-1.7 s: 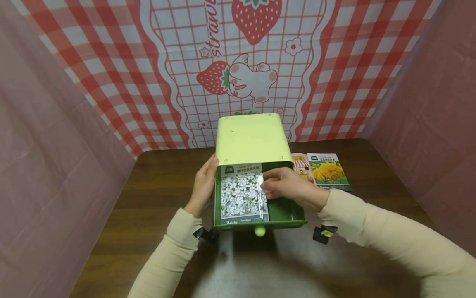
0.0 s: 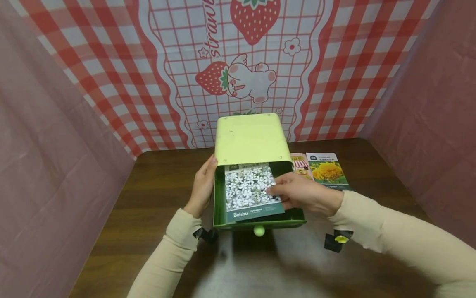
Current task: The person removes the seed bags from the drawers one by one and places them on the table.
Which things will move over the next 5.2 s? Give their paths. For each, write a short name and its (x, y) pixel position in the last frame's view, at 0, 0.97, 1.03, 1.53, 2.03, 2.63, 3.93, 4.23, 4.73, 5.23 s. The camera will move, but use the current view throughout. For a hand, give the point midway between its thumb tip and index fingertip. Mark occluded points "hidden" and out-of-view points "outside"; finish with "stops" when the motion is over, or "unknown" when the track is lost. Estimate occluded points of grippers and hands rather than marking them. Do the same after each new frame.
white flower seed packet: (251, 190) (292, 156) (299, 150) (339, 128) (347, 146) (354, 160) (353, 170) stops
right hand: (278, 191) (316, 164) (321, 159) (358, 135) unknown

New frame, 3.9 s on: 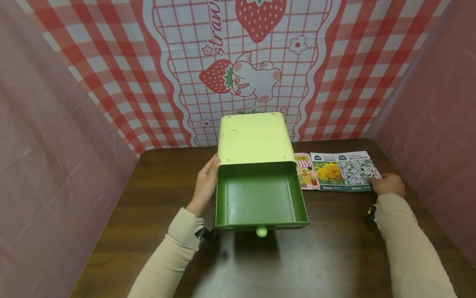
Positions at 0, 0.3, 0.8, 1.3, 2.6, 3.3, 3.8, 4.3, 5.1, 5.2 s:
right hand: (378, 178) (377, 182) (378, 181) (374, 158) (283, 198) (261, 244) (259, 249) (261, 238) (264, 225) (263, 221)

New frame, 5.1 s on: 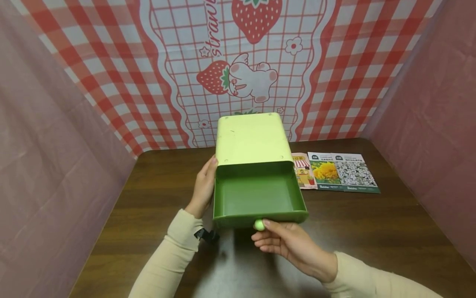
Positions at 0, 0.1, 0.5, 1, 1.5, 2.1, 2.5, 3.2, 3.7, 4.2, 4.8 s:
green drawer with round knob: (260, 196) (259, 195) (258, 188) (257, 180) (256, 175) (255, 171) stops
right hand: (262, 224) (262, 220) (260, 204) (259, 188) (258, 179) (257, 173) (256, 172) (262, 182) (259, 191) (256, 189) (256, 189)

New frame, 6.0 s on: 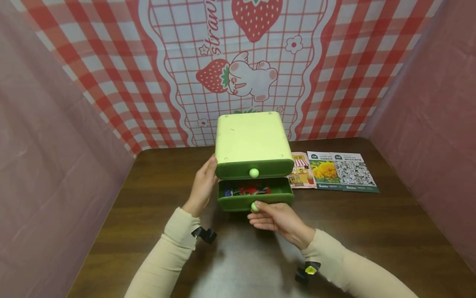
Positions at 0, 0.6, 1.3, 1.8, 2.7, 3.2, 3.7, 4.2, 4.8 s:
green drawer with round knob: (255, 195) (257, 206) (258, 211) stops
red flower seed packet: (251, 191) (251, 191) (251, 191) (251, 191) (251, 191) (251, 191) (251, 191) (250, 210) (248, 210)
right hand: (257, 206) (260, 226) (260, 241) (260, 243) (271, 233) (276, 188) (265, 193) (259, 200) (260, 202)

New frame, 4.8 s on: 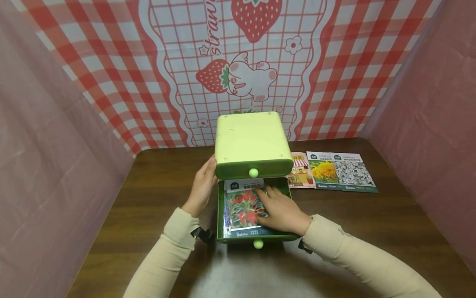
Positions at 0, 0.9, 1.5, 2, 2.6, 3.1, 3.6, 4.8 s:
red flower seed packet: (248, 209) (243, 209) (242, 208) (242, 208) (245, 204) (250, 203) (268, 215) (331, 200)
right hand: (259, 202) (260, 195) (264, 191) (262, 210) (260, 206) (265, 202) (285, 212) (348, 201)

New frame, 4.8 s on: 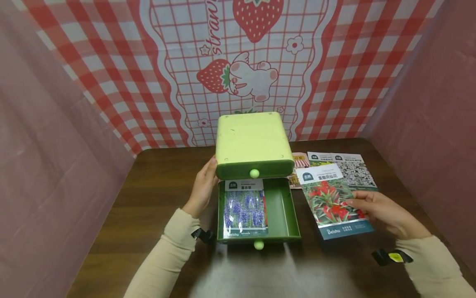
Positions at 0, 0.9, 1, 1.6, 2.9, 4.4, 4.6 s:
red flower seed packet: (332, 200) (310, 210) (310, 210) (310, 213) (311, 205) stops
right hand: (349, 202) (324, 214) (325, 215) (328, 219) (330, 204) (260, 202) (259, 205)

